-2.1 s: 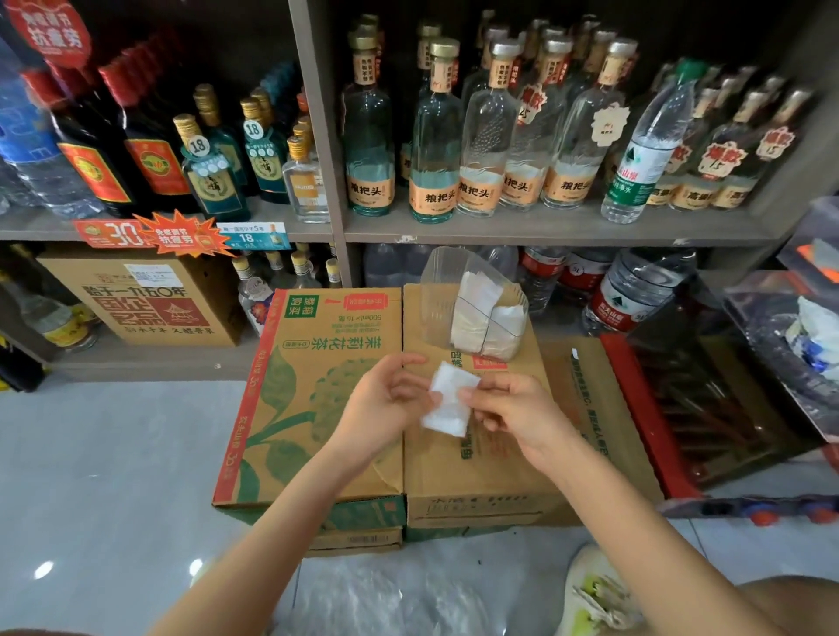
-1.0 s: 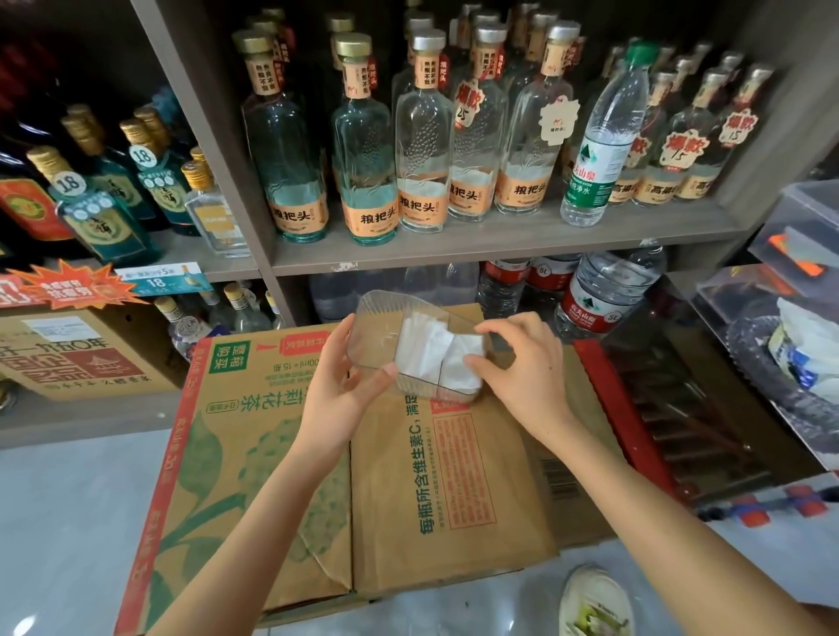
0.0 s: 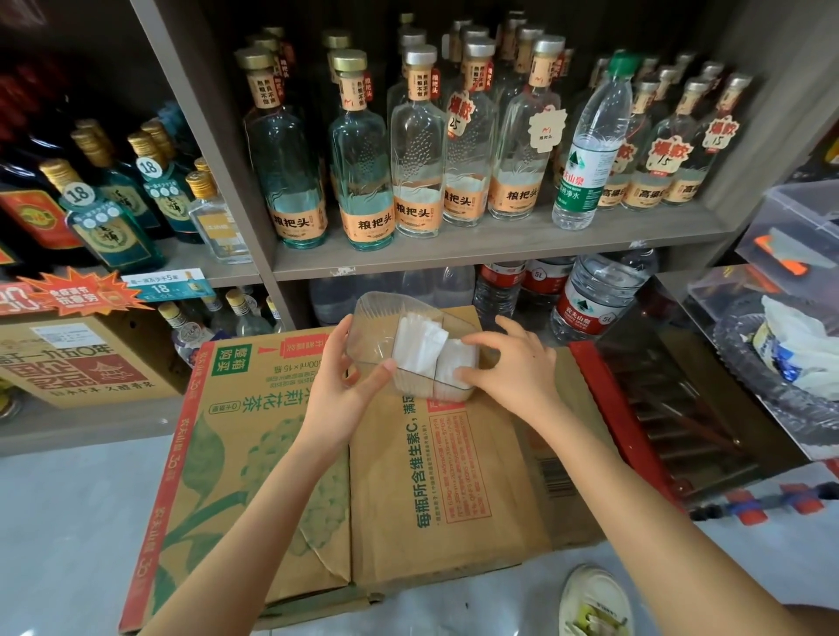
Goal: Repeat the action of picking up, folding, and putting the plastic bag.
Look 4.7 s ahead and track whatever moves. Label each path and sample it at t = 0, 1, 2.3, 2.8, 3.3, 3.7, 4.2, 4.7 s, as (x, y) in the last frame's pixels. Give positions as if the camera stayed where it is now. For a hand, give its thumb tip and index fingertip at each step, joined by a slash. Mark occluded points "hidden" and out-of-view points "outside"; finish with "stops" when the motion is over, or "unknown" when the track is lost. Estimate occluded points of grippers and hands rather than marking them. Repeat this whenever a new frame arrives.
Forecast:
translucent plastic bag: hidden hidden outside outside outside outside outside (240, 635)
left hand: (395, 360)/(357, 311) (236, 530)/(218, 483) outside outside (126, 578)/(211, 592) outside/(240, 593) (224, 563)/(234, 565) (172, 554)/(197, 563)
right hand: (454, 367)/(460, 334) outside/(422, 632) (412, 621)/outside outside (260, 580)/(281, 579) (365, 483)/(352, 503) outside/(309, 530) outside/(268, 513)

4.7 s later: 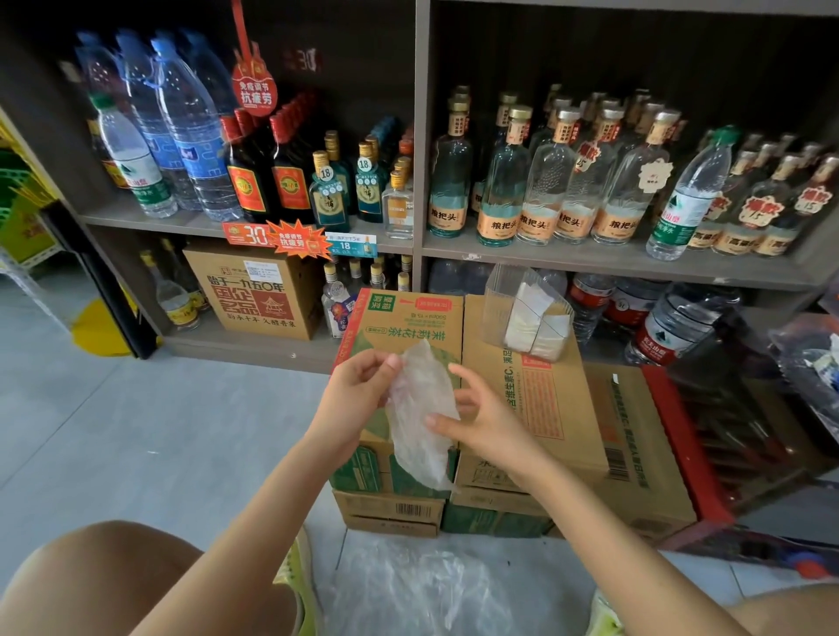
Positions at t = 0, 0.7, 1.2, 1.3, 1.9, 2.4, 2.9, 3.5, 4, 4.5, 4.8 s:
translucent plastic bag: (422, 413) (430, 444) (443, 416) (437, 420) (430, 413) (436, 379) (401, 378) (395, 375) (417, 388) (414, 393) (424, 397)
left hand: (396, 357)/(406, 368) (420, 359)/(405, 343) (451, 362)/(433, 361) (430, 358)/(426, 353) (356, 347)/(370, 359) (367, 320)/(369, 331) (339, 362)/(344, 393) (336, 407)/(342, 391) (333, 406)/(336, 393) (403, 364)/(394, 341) (400, 374)/(393, 346)
right hand: (417, 416)/(439, 361) (468, 378)/(460, 375) (477, 430)/(479, 386) (470, 440)/(476, 395) (540, 407)/(534, 414) (514, 357)/(526, 352) (467, 407)/(480, 390) (465, 373)/(459, 378) (517, 425)/(515, 431) (420, 367)/(427, 338) (446, 377)/(452, 350)

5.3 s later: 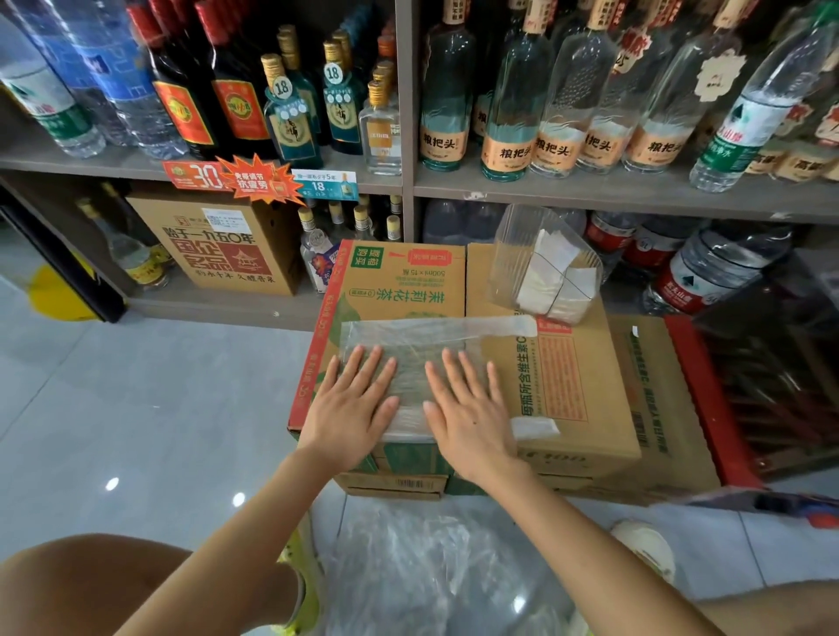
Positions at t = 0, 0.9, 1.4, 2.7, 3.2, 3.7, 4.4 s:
translucent plastic bag: (414, 374) (407, 397) (393, 388) (426, 393) (421, 392) (424, 398) (411, 391)
left hand: (397, 390)/(389, 358) (334, 403)/(367, 411) (339, 374)/(329, 363) (389, 394)/(381, 358) (388, 398)/(382, 346) (376, 420)/(376, 409) (354, 368)/(349, 367)
right hand: (427, 396)/(432, 358) (448, 414)/(447, 416) (417, 359)/(425, 366) (476, 403)/(478, 359) (441, 433)/(449, 423) (467, 412)/(466, 420) (463, 368)/(458, 373)

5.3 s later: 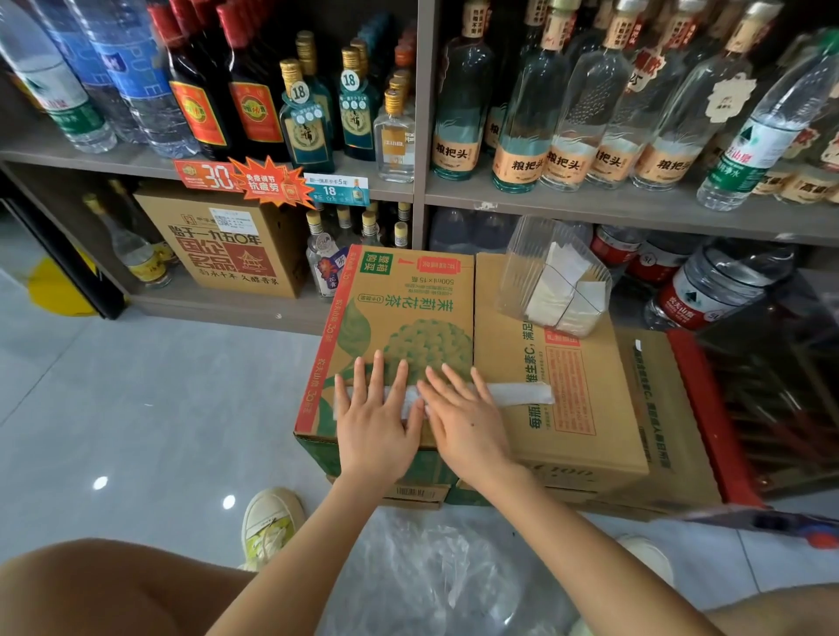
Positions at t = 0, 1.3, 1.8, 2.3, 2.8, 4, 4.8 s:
translucent plastic bag: (419, 397) (457, 396) (437, 371) (435, 365) (425, 379) (409, 376) (418, 383)
left hand: (422, 398)/(404, 354) (469, 427)/(466, 402) (446, 373)/(449, 367) (444, 376)/(446, 369) (368, 319)/(389, 338) (377, 354)/(371, 339) (397, 387)/(397, 360)
right hand: (426, 404)/(419, 386) (527, 414)/(532, 419) (510, 351)/(496, 346) (455, 372)/(453, 373) (444, 384)/(445, 386) (439, 393)/(435, 382) (448, 394)/(432, 367)

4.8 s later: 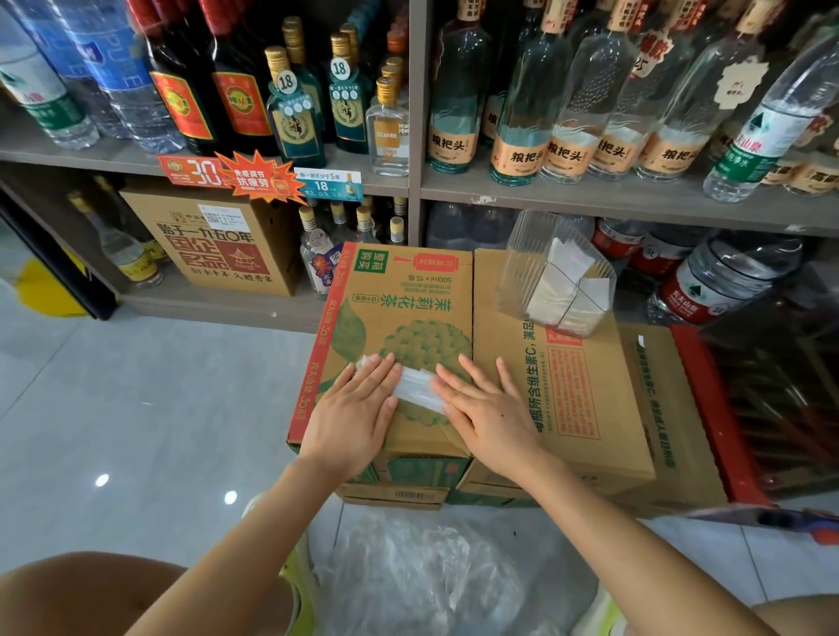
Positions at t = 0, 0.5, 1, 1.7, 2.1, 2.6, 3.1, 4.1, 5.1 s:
translucent plastic bag: (414, 387) (420, 381) (429, 403) (449, 402) (452, 414) (472, 386) (607, 298) (589, 300) (588, 301)
left hand: (392, 391)/(393, 362) (404, 400)/(392, 359) (420, 379)/(410, 353) (449, 402)/(443, 387) (420, 365)/(439, 391) (467, 387)/(461, 349) (525, 264)/(506, 246) (550, 279)/(518, 219) (547, 260)/(502, 222)
right hand: (446, 400)/(429, 370) (457, 379)/(468, 387) (460, 376)/(468, 380) (460, 388)/(464, 379) (462, 395)/(459, 387) (494, 371)/(484, 359) (621, 295)/(620, 285) (580, 305)/(590, 280) (612, 358)/(620, 347)

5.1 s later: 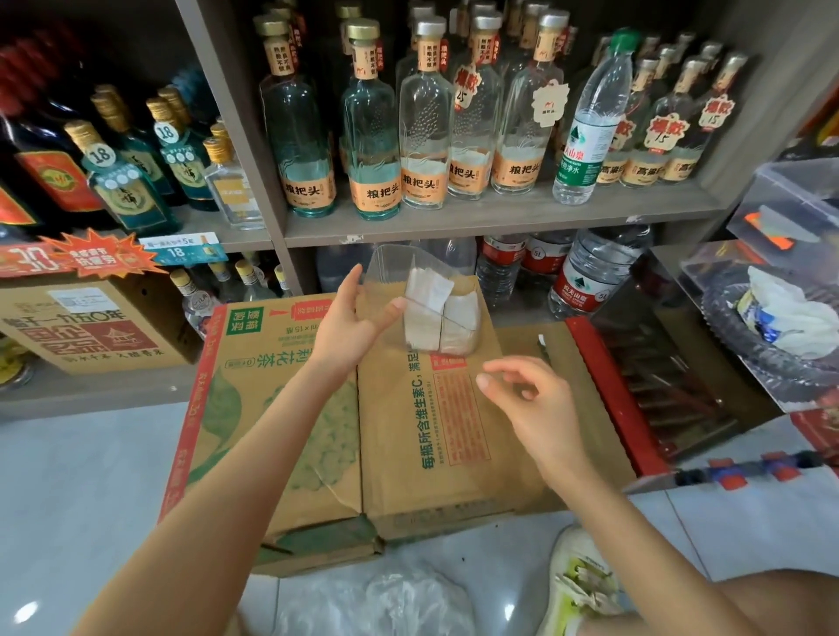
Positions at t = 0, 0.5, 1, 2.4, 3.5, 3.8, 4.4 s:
translucent plastic bag: hidden outside outside (342, 498) (333, 474) (328, 483) (283, 507)
left hand: (402, 295)/(359, 262) (240, 478)/(224, 444) (232, 475)/(226, 443) (281, 538)/(266, 520) (278, 554)/(266, 548) (173, 508)/(191, 526) (100, 480)/(114, 512)
right hand: (475, 382)/(478, 370) (408, 618)/(418, 595) (418, 596)/(434, 567) (323, 500)/(318, 482) (354, 486)/(348, 482) (408, 461)/(385, 457) (332, 441)/(328, 440)

